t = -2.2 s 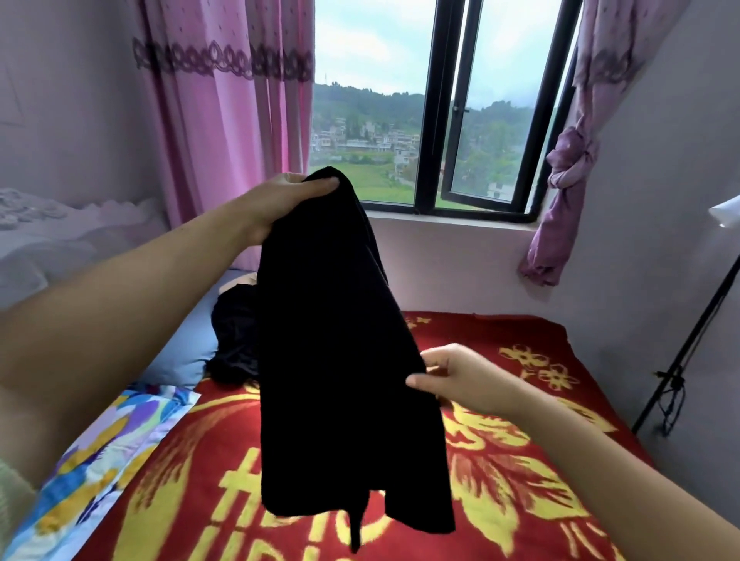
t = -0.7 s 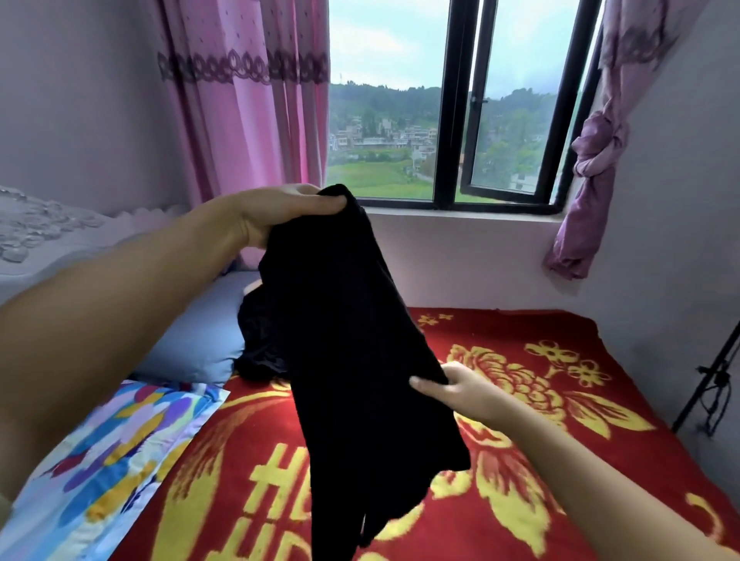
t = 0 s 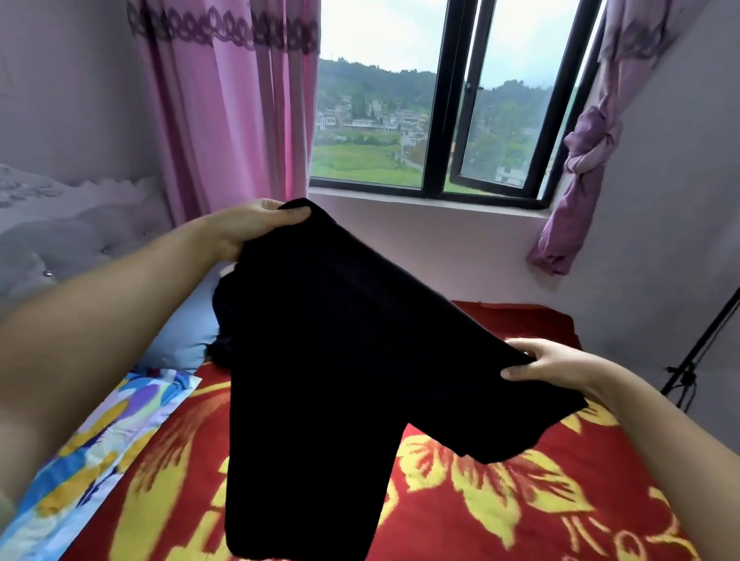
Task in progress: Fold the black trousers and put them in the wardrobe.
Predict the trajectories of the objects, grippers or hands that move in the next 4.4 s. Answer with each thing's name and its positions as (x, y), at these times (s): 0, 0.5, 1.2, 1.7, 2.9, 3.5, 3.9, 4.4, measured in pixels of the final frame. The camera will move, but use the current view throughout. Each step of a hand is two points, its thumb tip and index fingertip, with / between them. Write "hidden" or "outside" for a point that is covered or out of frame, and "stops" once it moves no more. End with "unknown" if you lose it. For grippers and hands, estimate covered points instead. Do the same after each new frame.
black garment: (341, 359) (386, 279) (375, 515) (369, 507) (381, 505) (376, 506) (374, 494) (370, 497)
left hand: (315, 215)/(308, 231) (324, 200)/(327, 208) outside outside outside outside outside outside
right hand: (500, 377)/(490, 364) (532, 291)/(516, 282) outside (467, 553)/(481, 559) (470, 511)/(473, 511) outside outside/(382, 558) outside

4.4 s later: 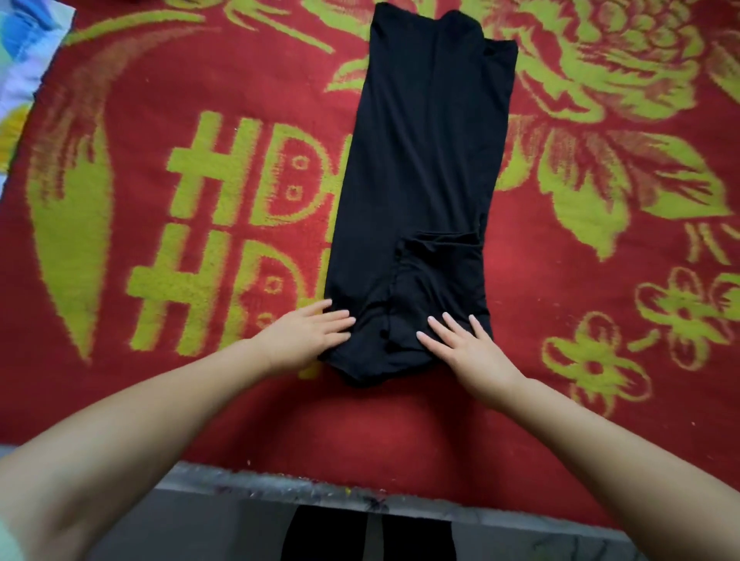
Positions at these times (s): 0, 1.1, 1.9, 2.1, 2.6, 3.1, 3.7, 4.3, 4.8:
black garment: (416, 202) (425, 195) (413, 259) (411, 261) (423, 274) (409, 226) (413, 224) (335, 196) hidden
left hand: (318, 333)/(356, 325) (349, 305)/(391, 264) (383, 270)/(380, 215) (359, 354)/(384, 288) (337, 271)/(372, 276) (393, 220)/(389, 185) (370, 275)/(389, 221) (252, 239)/(280, 170) unknown
right hand: (466, 353)/(417, 324) (450, 314)/(428, 264) (439, 281)/(437, 228) (438, 348)/(433, 285) (499, 267)/(460, 267) (409, 227)/(414, 193) (439, 279)/(438, 221) (422, 204)/(359, 148) unknown

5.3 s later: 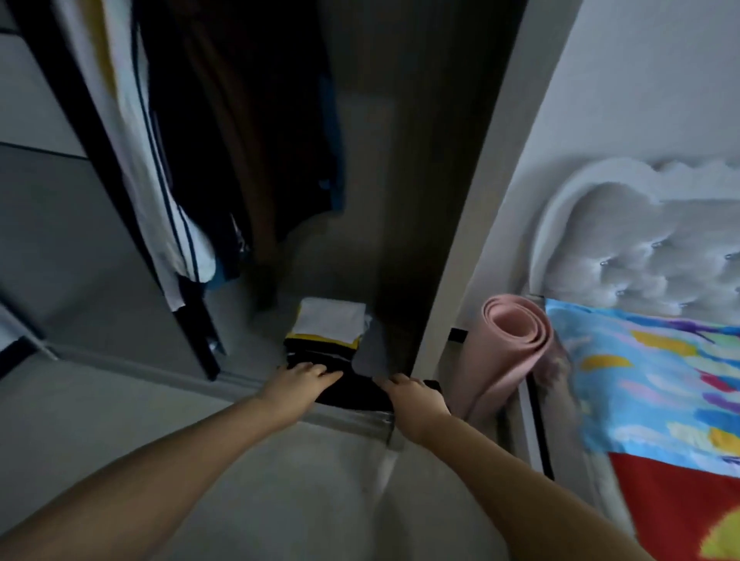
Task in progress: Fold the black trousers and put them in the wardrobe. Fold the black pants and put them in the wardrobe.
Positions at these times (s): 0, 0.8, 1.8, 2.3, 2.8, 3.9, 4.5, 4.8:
black garment: (356, 391) (308, 284) (324, 313) (307, 266) (307, 266) hidden hidden hidden
left hand: (303, 383)/(343, 360) (284, 291)/(300, 282) (315, 330)/(323, 313) (319, 247)/(322, 241) (314, 208)/(318, 202) (482, 349)/(497, 354) outside outside
right hand: (404, 403)/(375, 372) (334, 293)/(322, 281) (333, 326)/(337, 316) (333, 248)/(339, 252) (335, 210)/(341, 215) (534, 408)/(531, 427) outside outside

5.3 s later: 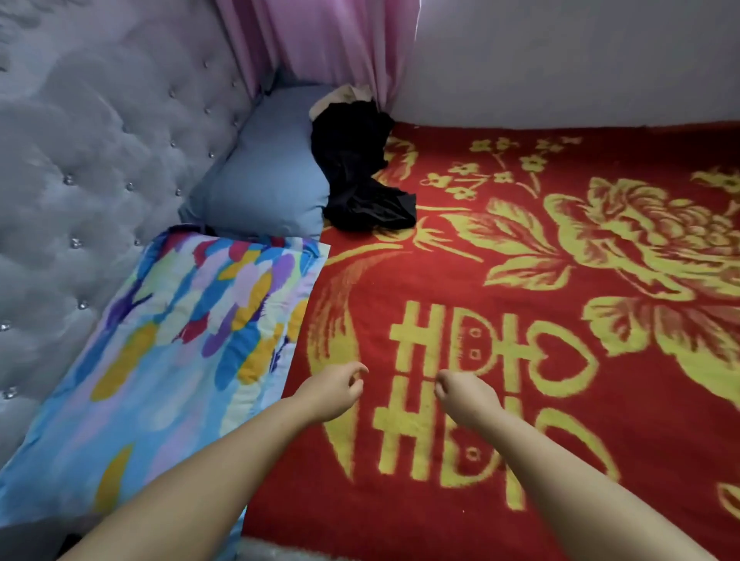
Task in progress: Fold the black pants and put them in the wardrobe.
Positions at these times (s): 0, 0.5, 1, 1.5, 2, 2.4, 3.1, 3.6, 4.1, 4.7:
black garment with white label: (356, 168) (356, 168) (361, 195) (364, 256) (364, 276) (419, 205) (441, 236) (459, 164) (473, 190) (413, 277)
left hand: (360, 378)/(367, 369) (358, 284)/(362, 271) (353, 224)/(357, 219) (373, 321)/(370, 317) (369, 266)/(382, 261) (290, 129)/(285, 141) outside outside (451, 234)/(444, 165) (467, 97)/(472, 116)
right hand: (440, 378)/(440, 390) (392, 293)/(393, 282) (387, 297)/(390, 286) (387, 306)/(392, 289) (417, 269)/(402, 262) (612, 100)/(583, 105) outside (556, 7)/outside outside (450, 220)/(481, 104)

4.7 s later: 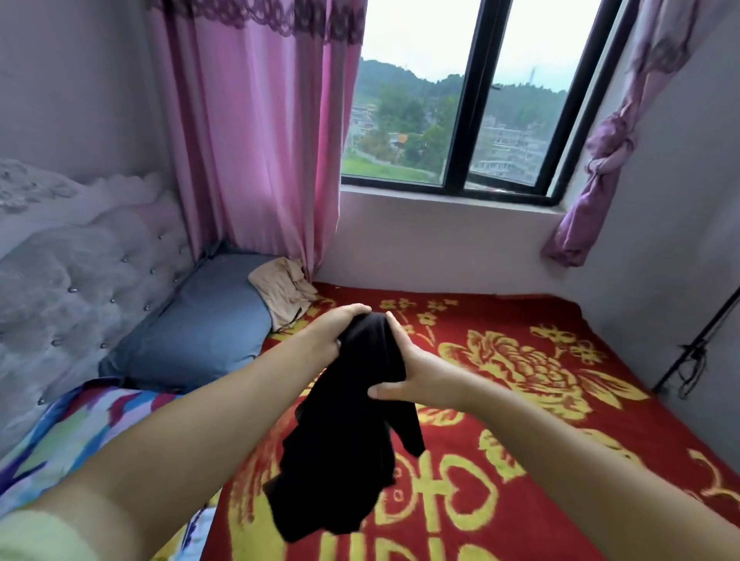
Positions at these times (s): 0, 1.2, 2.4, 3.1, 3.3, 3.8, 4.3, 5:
black garment with white label: (345, 428) (376, 409) (380, 406) (431, 392) (416, 388) (395, 377) (395, 370) (375, 340)
left hand: (376, 310)/(380, 322) (428, 265)/(426, 281) (397, 261)/(417, 256) (286, 270)/(288, 285) (287, 247)/(285, 265) (301, 268)/(291, 285) (388, 249)/(406, 253) (403, 180)/(404, 174)
right hand: (371, 391)/(384, 315) (404, 289)/(415, 243) (433, 290)/(422, 288) (475, 264)/(482, 262) (490, 286)/(494, 257) (506, 237)/(504, 251) (377, 260)/(371, 245) (414, 280)/(395, 247)

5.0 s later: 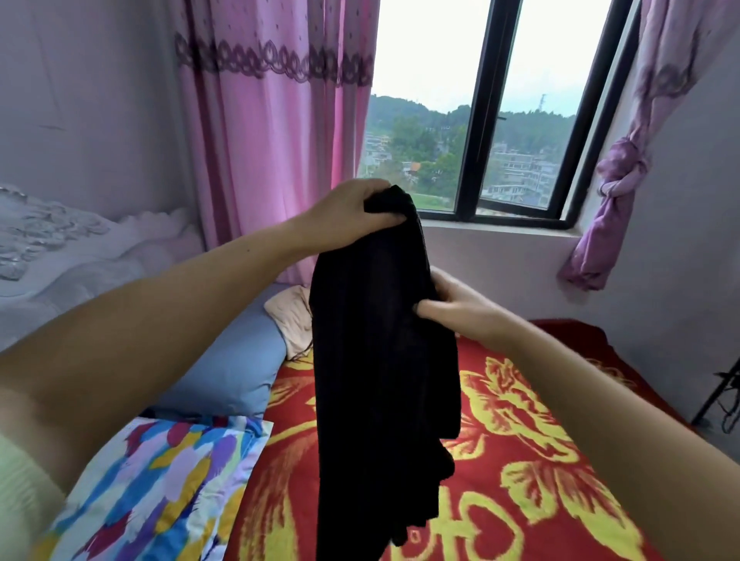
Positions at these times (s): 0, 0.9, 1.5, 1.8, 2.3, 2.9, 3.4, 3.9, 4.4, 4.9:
black garment with white label: (379, 370) (336, 338) (339, 350) (358, 359) (357, 307) (370, 486) (366, 518) (376, 521) (373, 507) (367, 503)
left hand: (403, 214)/(403, 208) (375, 173)/(347, 176) (344, 195)/(318, 204) (321, 194)/(318, 200) (302, 187)/(296, 186) outside outside outside outside outside
right hand: (417, 309)/(398, 277) (362, 363)/(376, 379) (457, 306)/(466, 327) (443, 334)/(446, 303) (469, 283)/(461, 284) (508, 522)/(480, 500) (460, 531)/(473, 530) (477, 533)/(482, 538) (431, 514)/(428, 510) outside

